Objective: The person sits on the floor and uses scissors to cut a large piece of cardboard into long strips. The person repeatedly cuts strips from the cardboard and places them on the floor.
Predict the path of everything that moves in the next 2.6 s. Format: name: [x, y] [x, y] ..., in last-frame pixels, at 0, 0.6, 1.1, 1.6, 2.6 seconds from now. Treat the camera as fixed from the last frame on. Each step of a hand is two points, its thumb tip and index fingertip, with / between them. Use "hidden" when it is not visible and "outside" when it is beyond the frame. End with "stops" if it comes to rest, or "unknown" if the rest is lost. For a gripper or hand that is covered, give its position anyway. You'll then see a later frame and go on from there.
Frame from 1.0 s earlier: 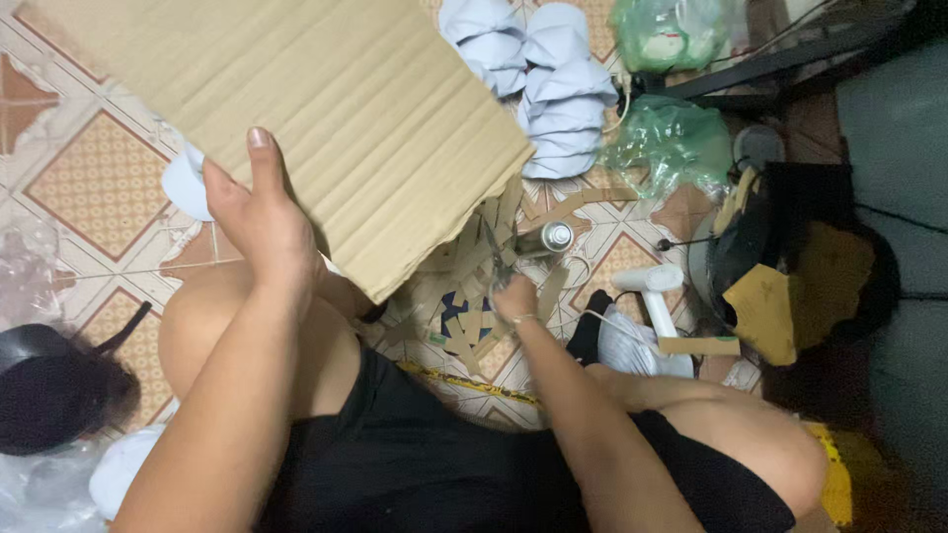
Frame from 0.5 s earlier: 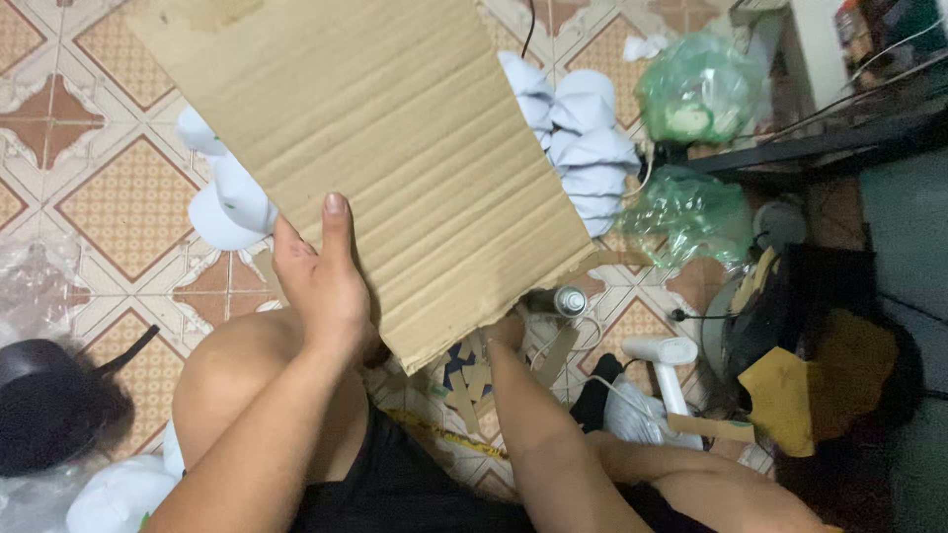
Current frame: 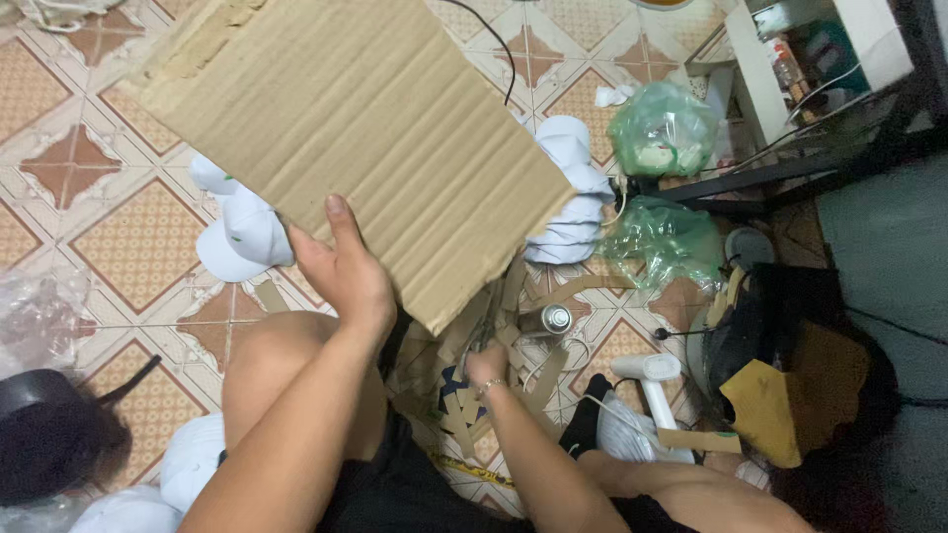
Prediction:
large brown cardboard sheet: [353, 148] [379, 198] [367, 296] [247, 293] [363, 303]
large metal scissors: [483, 330] [616, 407] [602, 504] [624, 489] [575, 420]
left hand: [335, 199]/[288, 191] [339, 271]/[302, 255] [312, 417]/[290, 377] [221, 414]/[198, 379] [340, 488]/[340, 445]
right hand: [458, 342]/[471, 344] [534, 417]/[577, 433] [502, 526]/outside [538, 496]/[569, 514] [517, 424]/[543, 439]

